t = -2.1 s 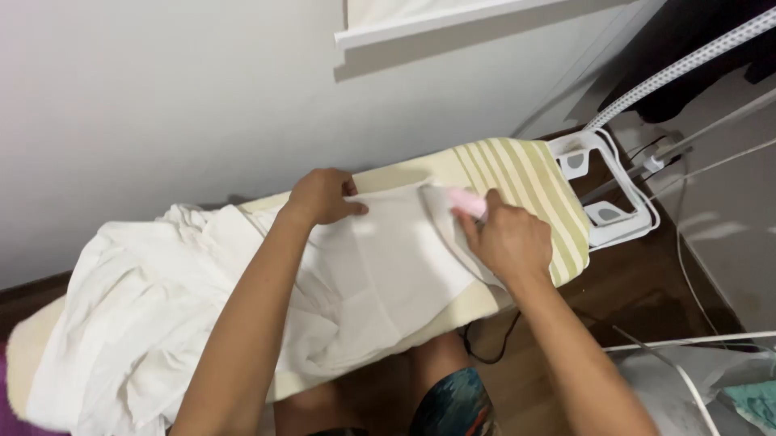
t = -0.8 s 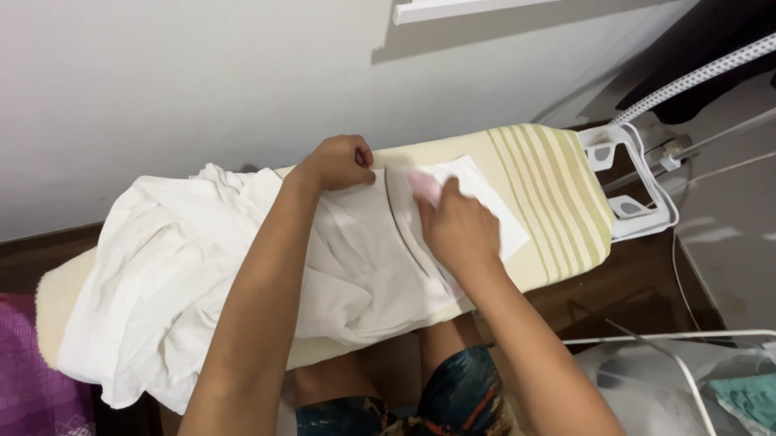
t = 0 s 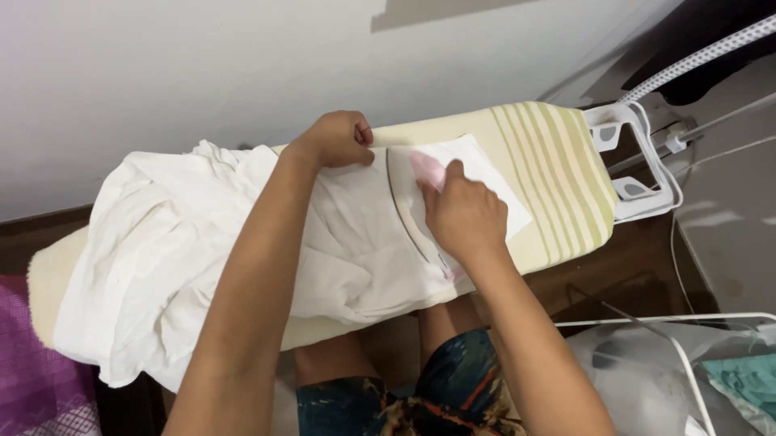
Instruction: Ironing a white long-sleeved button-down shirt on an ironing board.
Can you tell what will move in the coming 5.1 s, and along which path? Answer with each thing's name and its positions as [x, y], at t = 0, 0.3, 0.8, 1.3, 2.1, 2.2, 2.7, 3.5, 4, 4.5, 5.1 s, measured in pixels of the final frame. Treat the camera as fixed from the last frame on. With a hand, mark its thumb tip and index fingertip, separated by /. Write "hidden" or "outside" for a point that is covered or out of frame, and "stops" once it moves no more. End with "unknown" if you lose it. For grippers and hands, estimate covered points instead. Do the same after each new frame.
pink and white iron: [432, 212] [440, 240] [482, 172] [498, 150] [468, 155] [471, 151] [522, 170] [458, 176] [439, 197] [539, 210] [489, 226]
left hand: [368, 162]/[365, 145] [368, 166]/[367, 149] [366, 170]/[364, 152] [373, 157]/[363, 156] stops
right hand: [423, 185]/[451, 189] [436, 226]/[470, 216] [463, 189]/[489, 158] [478, 163]/[506, 137] [447, 172]/[478, 150] [453, 167]/[485, 147] [504, 181]/[536, 154] [437, 169]/[478, 165] [424, 180]/[450, 180] [513, 197]/[548, 192] [445, 221]/[477, 218]

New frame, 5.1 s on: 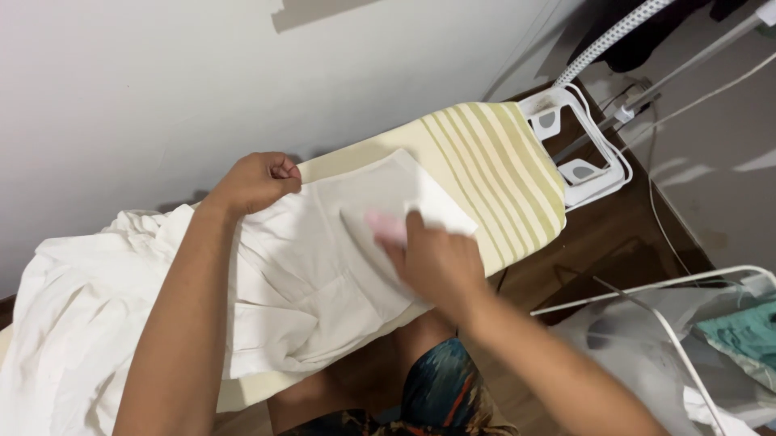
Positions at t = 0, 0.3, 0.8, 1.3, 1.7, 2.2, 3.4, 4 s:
pink and white iron: [390, 252] [471, 208] [514, 211] stops
white button-down shirt: [218, 303] [235, 281] [220, 284] [179, 275] [321, 198] [322, 313] [232, 180] [204, 136]
left hand: [293, 187]/[293, 186] [363, 249]/[341, 212] [316, 343]/[319, 325] [258, 296]/[247, 275] [288, 45]/[255, 88] [315, 391]/outside outside unknown
right hand: [380, 240]/[416, 230] [450, 176]/[490, 164] [403, 299]/[396, 235] [401, 213]/[384, 205] [252, 356]/[314, 218] outside outside unknown

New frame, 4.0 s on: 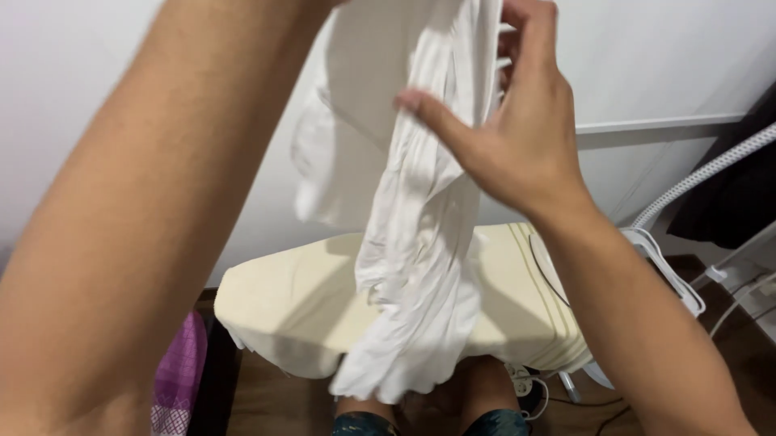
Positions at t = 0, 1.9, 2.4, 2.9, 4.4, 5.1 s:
white button-down shirt: [412, 182] [235, 196] [269, 177] [294, 162] [347, 292] [348, 289]
right hand: [440, 94]/[498, 8] [475, 122]/[453, 117] unknown

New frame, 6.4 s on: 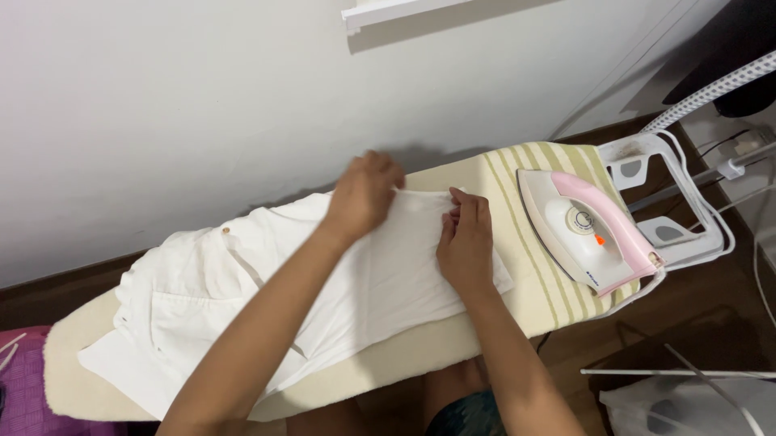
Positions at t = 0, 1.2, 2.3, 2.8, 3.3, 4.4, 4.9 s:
white button-down shirt: [279, 297] [277, 278] [271, 291] [275, 276] [280, 280] stops
left hand: [393, 199]/[396, 191] [458, 251]/[458, 199] [351, 354]/[358, 342] [430, 237]/[423, 202] [423, 241]/[426, 195] [460, 298]/[466, 239] [489, 348]/[484, 276]
right hand: [448, 218]/[452, 192] [493, 265]/[501, 263] [493, 268]/[496, 256] [450, 178]/[456, 177] [424, 236]/[439, 193] [533, 310]/[539, 285] [571, 276]/[599, 246]

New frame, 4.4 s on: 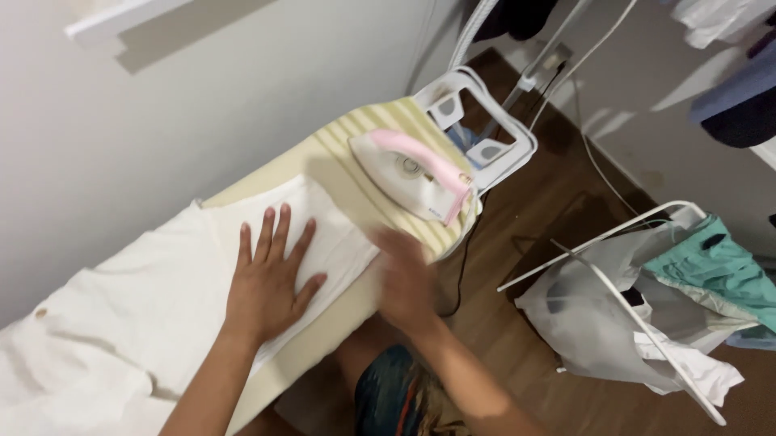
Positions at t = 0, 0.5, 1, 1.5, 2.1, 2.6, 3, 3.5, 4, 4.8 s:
pink and white iron: [412, 174] [412, 174] [412, 174] [412, 174] [412, 174] [412, 174] [412, 174] [412, 174] [382, 153] [272, 197]
clear spray bottle: hidden [463, 208] [520, 250] [334, 372] [330, 323] [428, 312] [481, 227] hidden hidden hidden
left hand: [324, 274]/[309, 219] [361, 308]/[332, 246] [360, 323]/[335, 276] outside/[288, 430] outside outside/[265, 410] [267, 367]/[268, 354] [271, 339]/[259, 312] [259, 337]/[235, 321] [239, 346]/[230, 339]
right hand: [389, 260]/[387, 237] [443, 223]/[455, 189] [489, 251]/[536, 196] [298, 379]/[304, 317] [295, 323]/[304, 268] [404, 317]/[433, 254] [466, 233]/[499, 192] [479, 193]/[499, 158] [358, 145]/[387, 120] [246, 204]/[272, 170]

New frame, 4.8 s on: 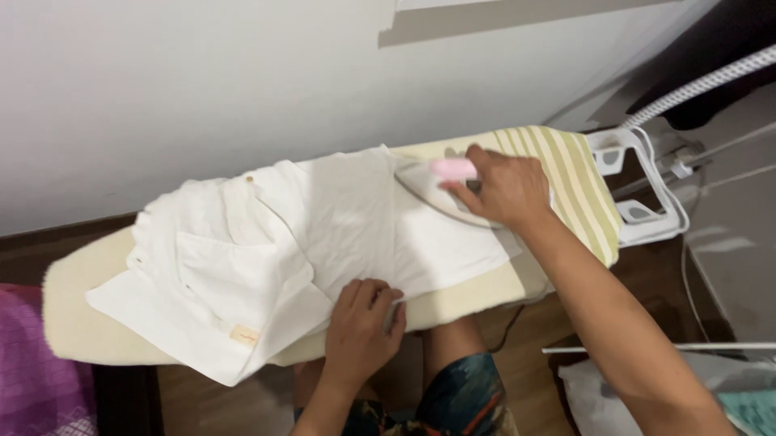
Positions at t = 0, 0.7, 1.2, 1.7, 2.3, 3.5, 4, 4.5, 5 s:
pink and white iron: [461, 188] [474, 246] [461, 264] [506, 224] [435, 242] [443, 249] [517, 185] [556, 197] [440, 199]
left hand: [399, 304]/[396, 293] [392, 304]/[385, 290] [384, 309]/[385, 294] [386, 307]/[385, 293] [385, 309]/[383, 296] [381, 312]/[383, 304] stops
right hand: [444, 185]/[475, 166] [461, 257]/[490, 230] [453, 284]/[476, 247] [485, 214]/[524, 203] [430, 211]/[465, 196] [438, 224]/[467, 218] [498, 182]/[534, 165] [543, 171]/[582, 171] [439, 172]/[469, 157]

